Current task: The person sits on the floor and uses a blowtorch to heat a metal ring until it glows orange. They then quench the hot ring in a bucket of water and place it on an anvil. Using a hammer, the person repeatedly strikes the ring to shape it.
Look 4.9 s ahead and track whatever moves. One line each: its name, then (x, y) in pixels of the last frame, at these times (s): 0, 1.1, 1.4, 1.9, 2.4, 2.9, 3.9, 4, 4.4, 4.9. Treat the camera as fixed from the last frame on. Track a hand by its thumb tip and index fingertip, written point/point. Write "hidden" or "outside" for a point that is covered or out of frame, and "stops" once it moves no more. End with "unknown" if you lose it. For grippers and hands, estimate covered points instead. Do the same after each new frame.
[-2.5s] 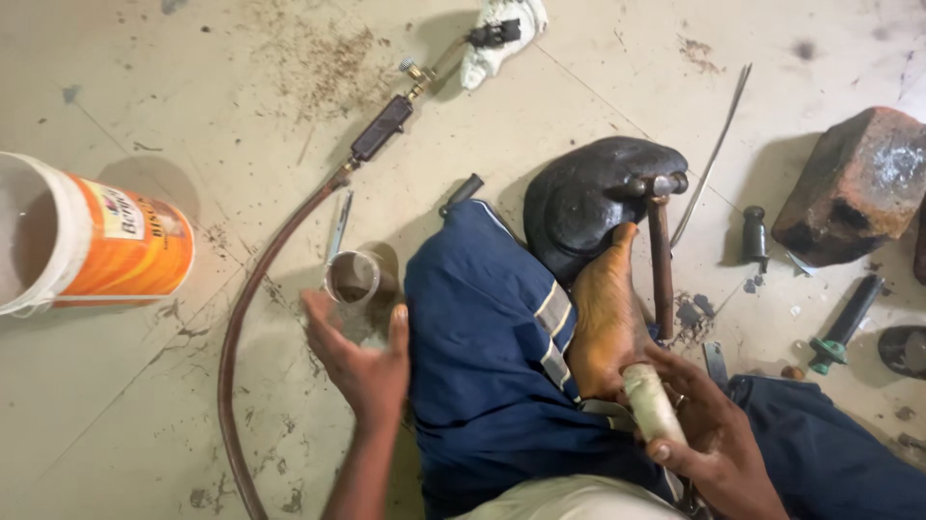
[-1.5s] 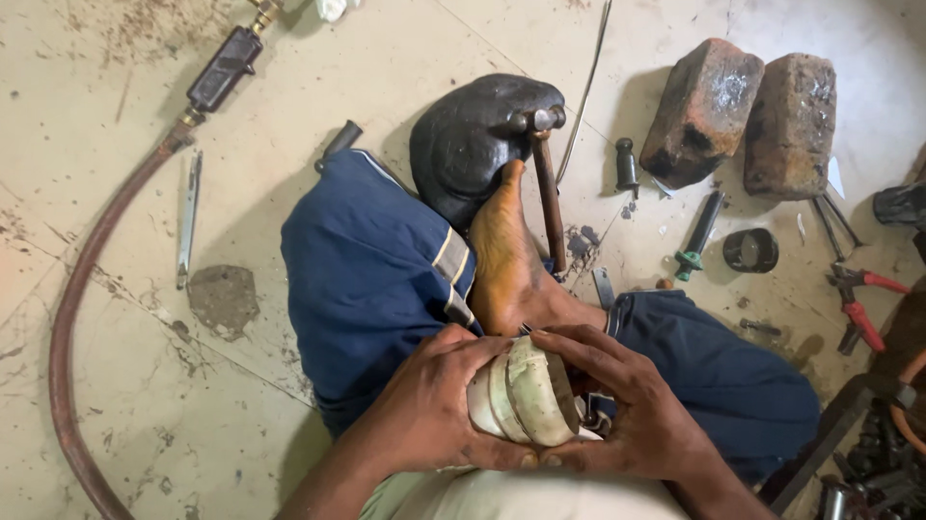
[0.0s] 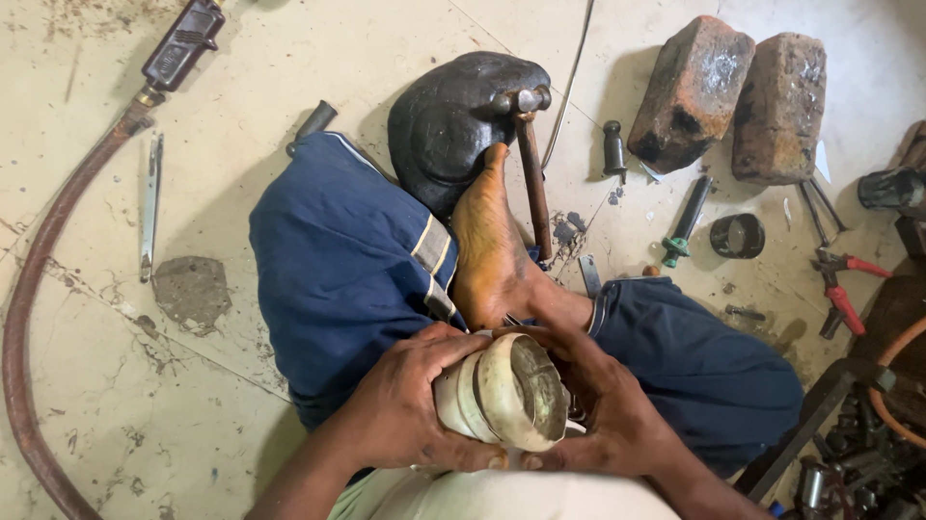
wide silver metal ring: (522, 391) (503, 443) (505, 447) (504, 443) (504, 443) (517, 450) (547, 442) (553, 433) (566, 397) (572, 386)
tapered steel cup: (463, 399) (468, 425) (469, 427) (470, 423) (469, 425) (488, 433) (525, 427) (505, 414) (125, 344) (164, 364)
left hand: (497, 472)/(487, 336) (471, 497)/(489, 367) (473, 500)/(488, 373) (479, 501)/(492, 365) (473, 508)/(491, 368) (482, 510)/(502, 371) (510, 501)/(525, 361) (500, 486)/(506, 359) (187, 350)/(97, 313) (220, 354)/(198, 333)
right hand: (532, 464)/(527, 323) (508, 495)/(517, 365) (510, 499)/(519, 370) (508, 494)/(524, 365) (508, 497)/(522, 366) (521, 504)/(536, 374) outside/(567, 367) (553, 518)/(570, 359) (577, 477)/(559, 338) (587, 458)/(567, 334)

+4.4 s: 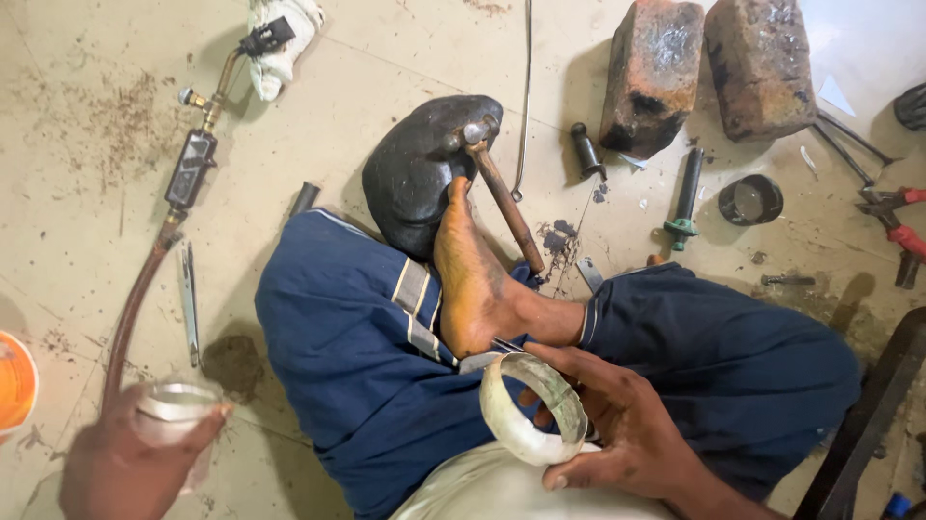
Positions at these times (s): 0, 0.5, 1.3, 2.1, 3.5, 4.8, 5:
wide silver metal ring: (534, 409) (539, 396) (550, 388) (549, 387) (560, 423) stops
tapered steel cup: (178, 422) (221, 433) (234, 425) (239, 425) (241, 435) stops
left hand: (226, 419)/(156, 400) (264, 418)/(248, 402) (276, 407)/(272, 383) (273, 423)/(194, 369) (551, 496)/(549, 369) (544, 440)/(536, 373) (535, 435)/(530, 374)
right hand: (547, 488)/(527, 351) (554, 468)/(535, 345) (562, 462)/(551, 335) (542, 463)/(565, 325) (557, 505)/(574, 361) (620, 439)/(602, 368) (616, 435)/(594, 365)

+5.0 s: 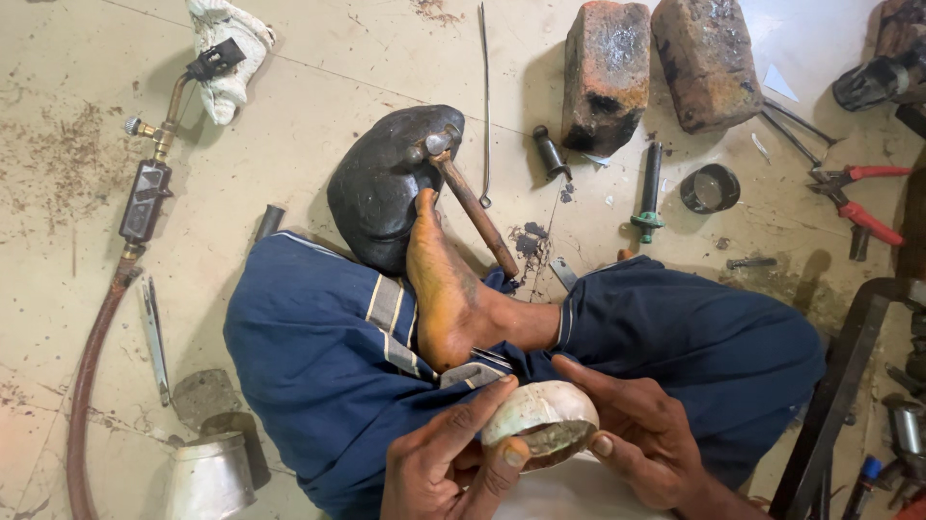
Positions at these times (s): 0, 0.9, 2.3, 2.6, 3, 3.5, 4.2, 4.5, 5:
wide silver metal ring: (540, 423) (550, 409) (543, 422) (543, 424) (536, 410) (529, 402) (506, 389) (534, 331) (631, 58)
left hand: (517, 445)/(508, 382) (539, 461)/(532, 396) (531, 459)/(522, 398) (531, 447)/(523, 394) (502, 401)/(508, 361) (472, 390)/(493, 359) (474, 398)/(472, 349) (482, 349)/(485, 307) (475, 269)/(483, 241)
right hand: (597, 434)/(571, 366) (601, 417)/(583, 357) (588, 435)/(566, 385) (584, 426)/(563, 385) (594, 389)/(559, 352) (592, 378)/(551, 350) (554, 388)/(540, 343) (579, 319)/(571, 297) (647, 55)/(656, 57)

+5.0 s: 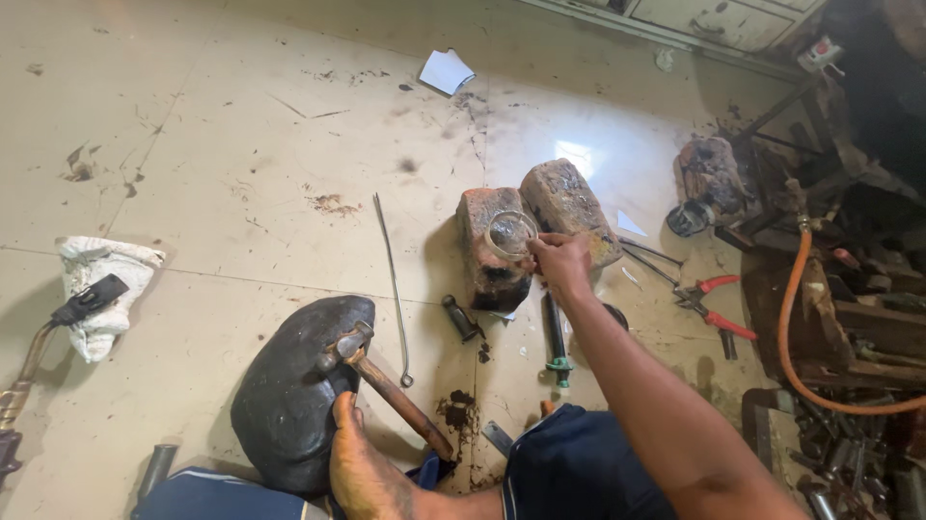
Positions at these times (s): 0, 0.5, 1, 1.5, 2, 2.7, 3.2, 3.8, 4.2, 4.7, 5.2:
gas blowtorch with hose: (14, 404) (14, 404) (14, 404) (7, 428) outside (386, 357) (430, 347) (431, 336) (432, 322) (426, 338) (422, 342)
black gas lighter with green grip: (557, 341) (557, 341) (557, 341) (557, 341) (557, 341) (557, 341) (557, 341) (559, 335) (551, 335) (551, 309) (556, 302)
left hand: (407, 464)/(411, 421) outside/(406, 477) outside/(411, 502) (51, 421)/outside outside (397, 372)/(373, 389) (436, 350)/(423, 373) (446, 326)/(414, 297) (446, 312)/(417, 326) (443, 308)/(412, 329) (423, 308)/(404, 335)
right hand: (523, 237)/(531, 233) (512, 413)/(508, 397) (503, 468)/(492, 439) (518, 468)/(499, 442) (486, 487)/(481, 457) (477, 486)/(475, 459) (476, 486)/(474, 462) (553, 350)/(546, 340) (556, 340)/(538, 332) (583, 311)/(558, 302) (597, 291)/(568, 285)

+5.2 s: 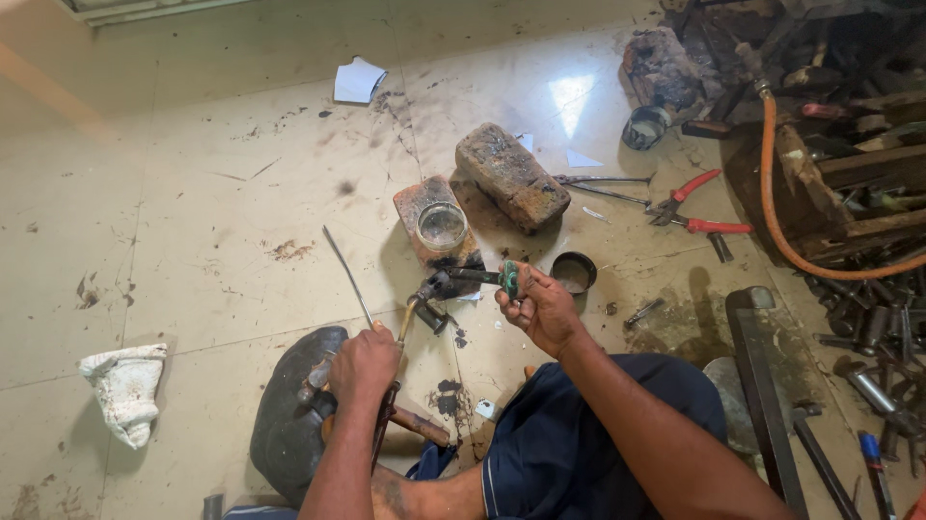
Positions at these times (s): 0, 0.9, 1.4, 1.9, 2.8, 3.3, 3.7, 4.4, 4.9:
gas blowtorch with hose: (395, 350) (394, 363) (387, 357) (433, 340) (442, 332) (438, 335) (430, 341) stops
black gas lighter with green grip: (491, 277) (481, 288) (484, 353) (474, 353) stops
left hand: (379, 321)/(377, 348) (386, 353)/(393, 335) (393, 360)/(350, 333) (443, 353)/(418, 318) (436, 313)/(429, 336) (435, 318)/(422, 336) (425, 325)/(416, 348) stops
right hand: (520, 256)/(494, 259) (500, 281)/(481, 276) (488, 426)/(477, 371) (441, 463)/(454, 370) (449, 461)/(456, 365) (446, 470)/(448, 371) (443, 480)/(443, 378) stops

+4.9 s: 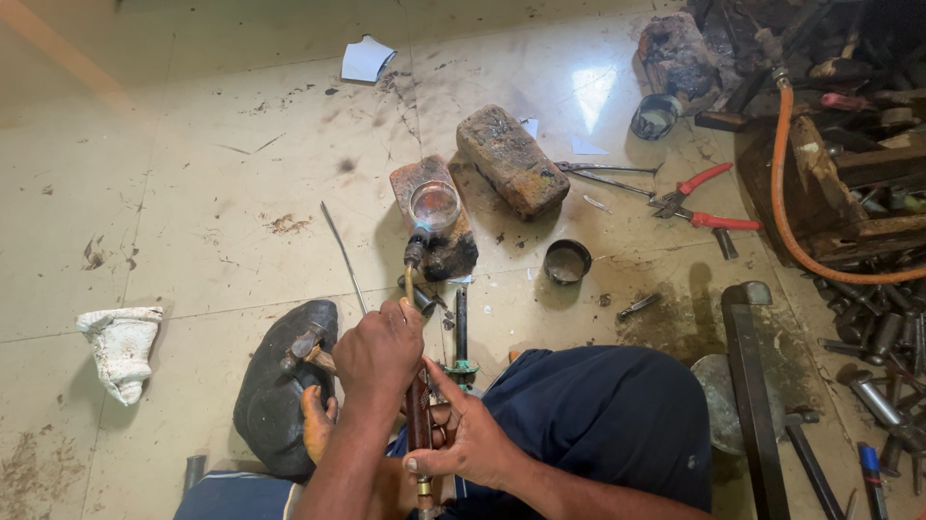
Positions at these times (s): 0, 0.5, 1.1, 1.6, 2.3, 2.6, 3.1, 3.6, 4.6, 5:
gas blowtorch with hose: (411, 321) (408, 321) (411, 334) (426, 337) (411, 344) (411, 343) (410, 342) (411, 340) (411, 340) (417, 346)
left hand: (408, 304)/(398, 323) (408, 306)/(395, 322) (404, 333)/(377, 357) (396, 434)/(376, 427) (383, 433)/(366, 427) (372, 432)/(354, 428) (379, 435)/(361, 432) (385, 449)/(374, 448) (400, 438)/(374, 447) (400, 438)/(377, 448)

